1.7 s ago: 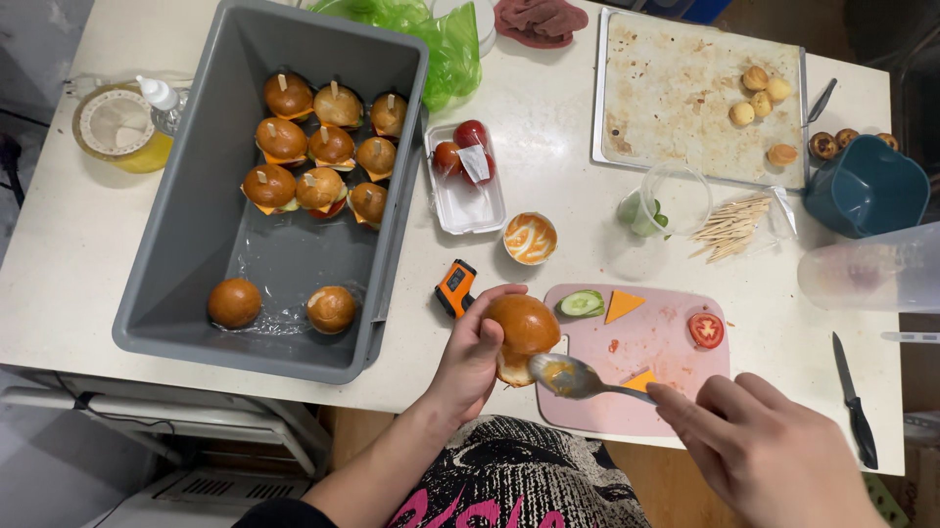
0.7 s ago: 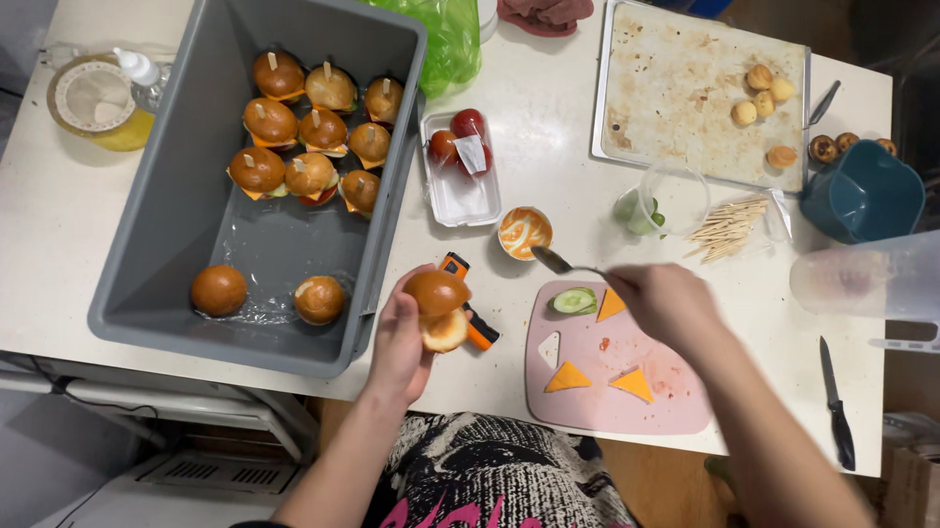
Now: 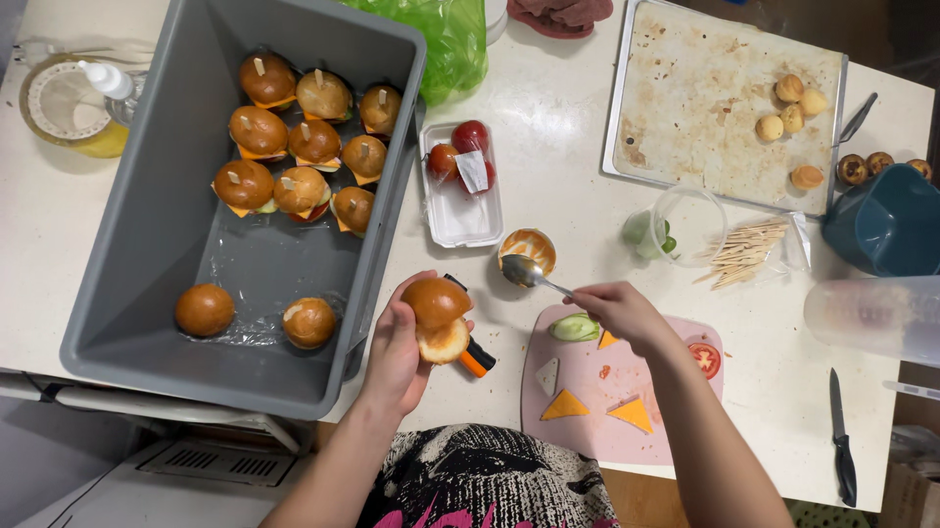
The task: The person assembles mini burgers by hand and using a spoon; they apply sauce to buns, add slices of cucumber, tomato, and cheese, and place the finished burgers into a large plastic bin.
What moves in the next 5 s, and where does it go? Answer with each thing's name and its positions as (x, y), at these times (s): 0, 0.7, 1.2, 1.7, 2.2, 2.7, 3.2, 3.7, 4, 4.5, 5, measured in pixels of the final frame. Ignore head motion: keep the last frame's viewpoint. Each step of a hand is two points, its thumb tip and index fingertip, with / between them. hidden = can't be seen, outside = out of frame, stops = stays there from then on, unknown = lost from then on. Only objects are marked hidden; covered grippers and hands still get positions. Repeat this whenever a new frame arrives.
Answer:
split mini burger bun: (438, 314) (508, 472) outside (505, 495) (536, 407) (610, 403) (662, 421) (774, 487) (822, 467) (830, 418) (869, 421)
metal spoon: (549, 283) (559, 453) outside (670, 507) (647, 320) (698, 300) stops
left hand: (393, 303)/(433, 276) (477, 373)/(516, 327) (468, 396)/(510, 343) (454, 385)/(494, 336) (450, 363)/(488, 332) (510, 384)/(530, 349) (552, 389)/(575, 363) (649, 393)/(652, 392) (689, 390)/(671, 378) (626, 356)/(614, 335) (581, 341)/(583, 306)
right hand: (577, 298)/(568, 306) (654, 479)/(614, 421) outside/(628, 455) outside/(721, 446) (661, 328)/(653, 325) (702, 310)/(698, 301) (719, 365)/(722, 348) (681, 484)/(704, 397) (703, 445)/(725, 392) (731, 411)/(765, 375) (755, 404)/(805, 376)

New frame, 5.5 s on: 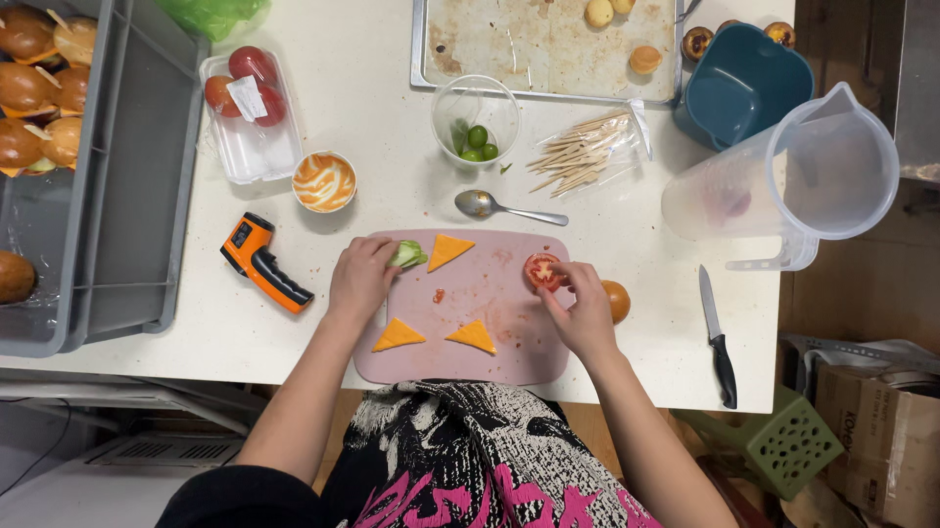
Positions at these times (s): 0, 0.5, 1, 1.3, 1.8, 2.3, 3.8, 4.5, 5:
tomato slice: (543, 271) (538, 275) (522, 292) (509, 298) (511, 307) (503, 304) (475, 315) stops
cucumber slice: (407, 254) (407, 254) (407, 254) (407, 254) (407, 254) (407, 254) (393, 255) (470, 302) (475, 302)
left hand: (396, 272)/(396, 245) (513, 289)/(508, 270) (502, 294)/(510, 285) (488, 295)/(496, 279) (493, 308)/(498, 301) (493, 317)/(490, 299) (387, 271)/(377, 250) (460, 301)/(459, 288) (471, 300)/(468, 288)
right hand: (543, 290)/(553, 269) (551, 275)/(556, 265) (543, 300)/(539, 279) (531, 303)/(522, 284) (535, 308)/(521, 295) (523, 304)/(516, 291) (493, 313)/(487, 306) (488, 309)/(477, 296) (510, 294)/(485, 295)

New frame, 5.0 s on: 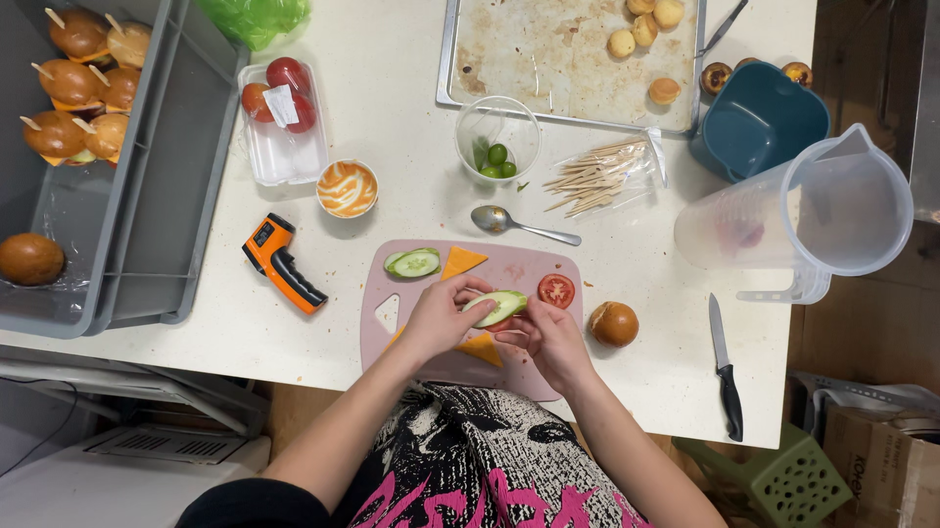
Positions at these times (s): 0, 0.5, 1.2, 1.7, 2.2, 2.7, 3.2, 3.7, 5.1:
tomato slice: (501, 324) (497, 317) (518, 296) (509, 292) (518, 299) (516, 312) (519, 309) (520, 302) (520, 301)
cucumber slice: (496, 307) (495, 300) (498, 295) (488, 288) (458, 290) (447, 287) stops
left hand: (492, 305)/(490, 294) (487, 293)/(490, 285) (490, 290)/(491, 284) (478, 284)/(481, 280) (461, 290)/(457, 279) (509, 302)/(519, 306) (516, 315)/(521, 300) (518, 312)/(520, 298) (512, 303)/(516, 292)
right hand: (530, 301)/(505, 301) (515, 313)/(511, 293) (514, 307)/(512, 291) (517, 306)/(517, 286) (532, 307)/(530, 288) (526, 315)/(521, 297) (526, 314)/(523, 295) (522, 313)/(520, 295) (530, 305)/(529, 292)

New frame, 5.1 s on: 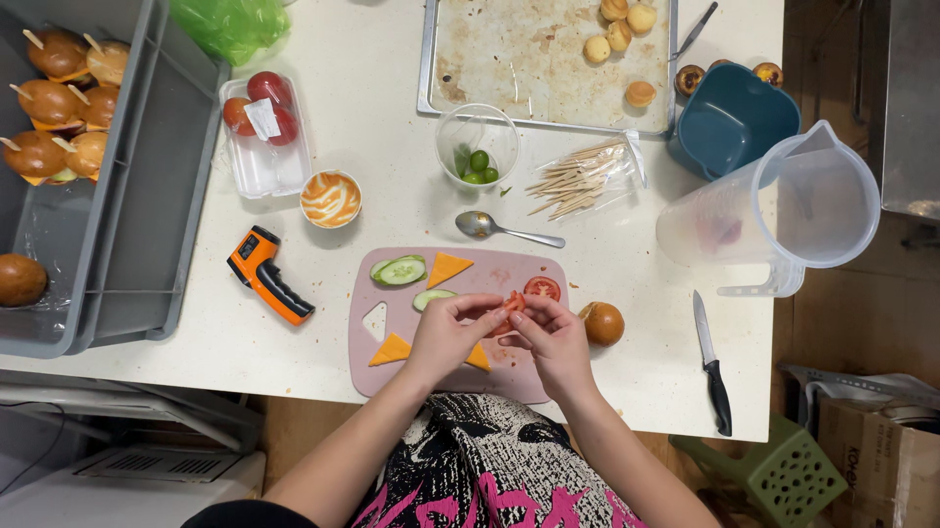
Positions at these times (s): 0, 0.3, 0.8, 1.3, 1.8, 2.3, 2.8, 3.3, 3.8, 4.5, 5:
tomato slice: (508, 311) (506, 317) (507, 317) (511, 320) (501, 319) (493, 322) (469, 321) (445, 319) (398, 310) (410, 291) hidden
cucumber slice: (433, 299) (433, 299) (433, 299) (433, 299) (440, 308) (475, 315) (469, 322) (421, 314) (363, 307) (365, 282) (378, 309)
triangular cheese slice: (446, 267) (446, 267) (446, 267) (446, 267) (446, 267) (446, 267) (446, 267) (446, 267) (439, 273) (414, 284) (395, 288)
left hand: (500, 314)/(504, 303) (500, 318)/(503, 309) (502, 320)/(504, 316) (402, 297)/(398, 285) (434, 313)/(435, 299) (475, 319)/(474, 303) (475, 324)/(480, 312) (428, 313)/(443, 308) (381, 303)/(398, 298) (380, 275)/(404, 274) (395, 282)/(418, 282)
right hand: (518, 315)/(517, 302) (517, 318)/(513, 304) (515, 321)/(512, 308) (523, 321)/(521, 310) (516, 319)/(515, 310) (501, 319)/(494, 307) (494, 323)/(487, 310) (490, 298)/(488, 287) (452, 280)/(456, 259) (449, 288)/(450, 282) (421, 298)/(426, 293)

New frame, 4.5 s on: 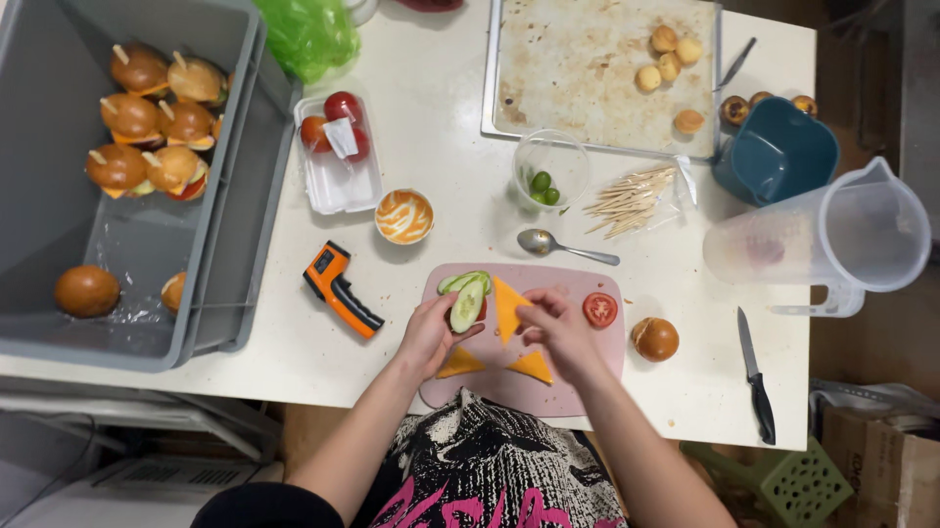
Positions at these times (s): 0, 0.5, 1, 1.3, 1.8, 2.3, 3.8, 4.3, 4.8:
split mini burger bun: (655, 339) (655, 339) (655, 339) (655, 339) (655, 339) (655, 339) (649, 337) (673, 368) (645, 385)
cucumber slice: (467, 305) (485, 331) (497, 340) (504, 346) (535, 343) (633, 380) (717, 409) (729, 419) (707, 427)
triangular cheese slice: (508, 307) (490, 311) (498, 323) (506, 329) (535, 325) (637, 360) (732, 393) (745, 401) (732, 424)
left hand: (451, 294)/(472, 293) (470, 301)/(490, 301) (487, 318)/(502, 309) (494, 323)/(506, 314) (515, 318)/(521, 303) (601, 355)/(599, 333) (656, 361)/(656, 312) (684, 403)/(677, 341) (660, 415)/(647, 352)
right hand: (524, 307)/(521, 302) (498, 318)/(500, 312) (513, 328)/(511, 324) (522, 331)/(517, 331) (651, 335)/(650, 330) (643, 364)/(622, 349) (724, 395)/(708, 379) (727, 391)/(697, 367) (714, 404)/(685, 381)

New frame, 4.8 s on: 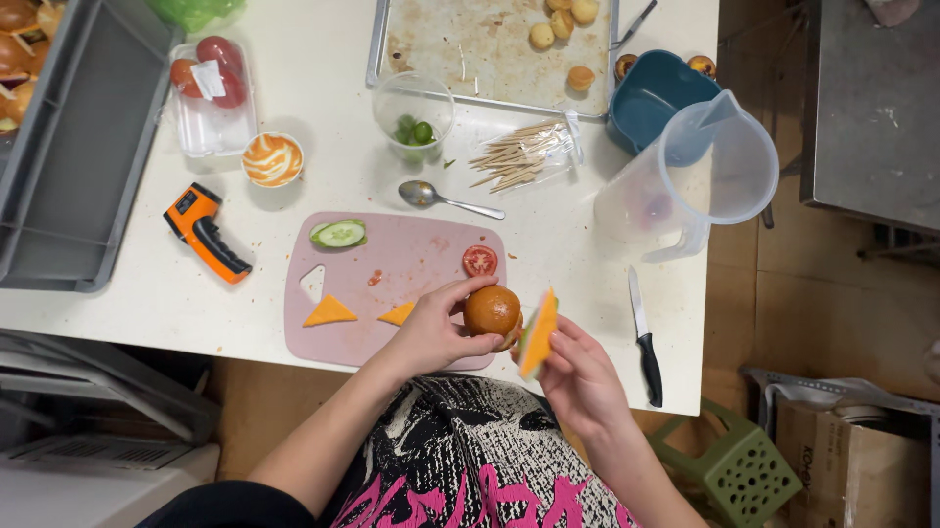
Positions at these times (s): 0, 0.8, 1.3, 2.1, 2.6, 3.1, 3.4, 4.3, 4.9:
split mini burger bun: (492, 314) (395, 307) (373, 286) (375, 277) (375, 277) (372, 261) (372, 250) (353, 242) (371, 243)
cucumber slice: (529, 343) (432, 340) (419, 328) (398, 304) (387, 300) (378, 289) (378, 280) (344, 272) (343, 272)
triangular cheese slice: (540, 333) (440, 317) (417, 304) (408, 273) (396, 269) (388, 274) (392, 262) (364, 255) (370, 266)
left hand: (497, 339)/(497, 281) (394, 336)/(397, 276) (373, 310)/(367, 254) (389, 295)/(355, 250) (368, 265)/(366, 244) (351, 244)/(366, 235) (354, 238)/(364, 221) (312, 212)/(356, 219) (336, 200)/(378, 225)
right hand: (557, 333)/(539, 314) (458, 317)/(447, 304) (435, 308)/(436, 293) (406, 289)/(414, 278) (402, 284)/(411, 271) (396, 279)/(404, 258) (389, 271)/(403, 247) (376, 277)/(397, 230) (355, 285)/(382, 223)

